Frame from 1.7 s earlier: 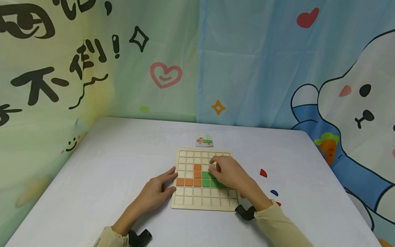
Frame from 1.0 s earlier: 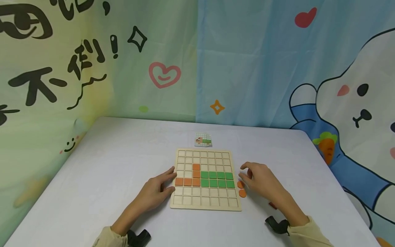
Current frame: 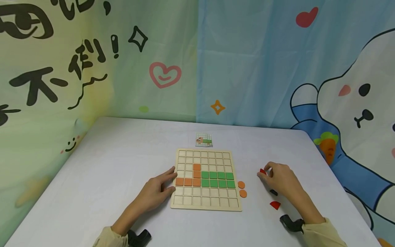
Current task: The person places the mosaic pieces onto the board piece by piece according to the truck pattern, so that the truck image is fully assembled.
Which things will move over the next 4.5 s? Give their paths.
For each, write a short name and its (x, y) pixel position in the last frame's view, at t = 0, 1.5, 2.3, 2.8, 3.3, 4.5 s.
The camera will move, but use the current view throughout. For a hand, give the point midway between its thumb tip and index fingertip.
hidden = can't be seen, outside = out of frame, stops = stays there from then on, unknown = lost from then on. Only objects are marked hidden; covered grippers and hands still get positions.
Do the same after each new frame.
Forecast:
red quarter-circle tile: (263, 172) (261, 173) (248, 167) (225, 167) (210, 166) (196, 166)
right hand: (265, 173) (265, 174) (253, 169) (230, 167) (216, 167) (202, 166)

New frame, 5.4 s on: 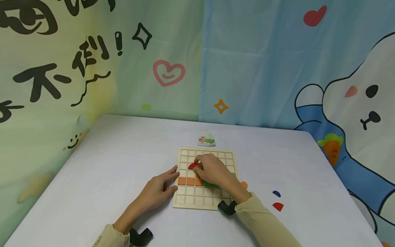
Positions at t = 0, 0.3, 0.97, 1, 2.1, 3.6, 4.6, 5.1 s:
red quarter-circle tile: (278, 206) (278, 206) (278, 206) (278, 206) hidden (279, 205) (275, 201) (263, 195)
right hand: (199, 166) (198, 166) (198, 165) (199, 165) (236, 178) (282, 205) (279, 201) (267, 195)

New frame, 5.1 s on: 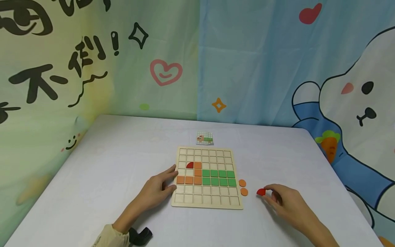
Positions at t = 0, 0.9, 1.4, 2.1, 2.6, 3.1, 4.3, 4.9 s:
red quarter-circle tile: (261, 192) (236, 183) (227, 179) (209, 174) (199, 172) (191, 172) (181, 172) (181, 171)
right hand: (265, 192) (241, 183) (232, 179) (215, 174) (206, 172) (197, 171) (188, 170) (189, 170)

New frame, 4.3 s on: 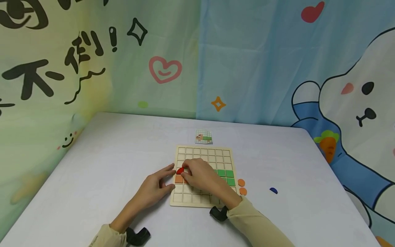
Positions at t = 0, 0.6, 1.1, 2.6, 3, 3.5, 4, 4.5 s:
right hand: (187, 170) (188, 169) (205, 169) (258, 178) (272, 186) (279, 190) stops

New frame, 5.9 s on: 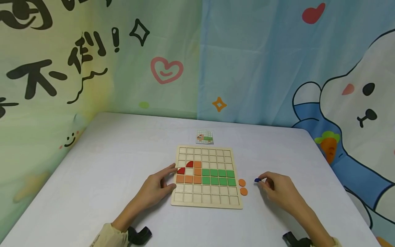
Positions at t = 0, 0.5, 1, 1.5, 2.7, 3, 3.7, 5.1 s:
blue semicircle tile: (257, 180) (240, 176) (222, 174) (213, 172) (190, 172) stops
right hand: (261, 181) (245, 177) (228, 174) (218, 173) (197, 172) (196, 171) (195, 172) (239, 176)

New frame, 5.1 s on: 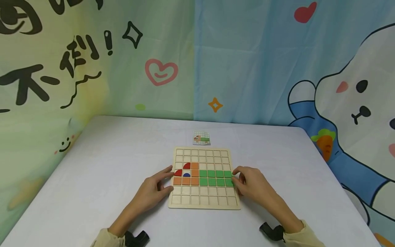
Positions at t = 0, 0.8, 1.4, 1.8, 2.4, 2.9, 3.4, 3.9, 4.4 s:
orange round tile: hidden (240, 182) (241, 182) (242, 181) (237, 182) (230, 187) (223, 190) stops
right hand: (236, 176) (242, 181) (244, 181) (244, 181) (240, 181) (233, 187) (227, 189) stops

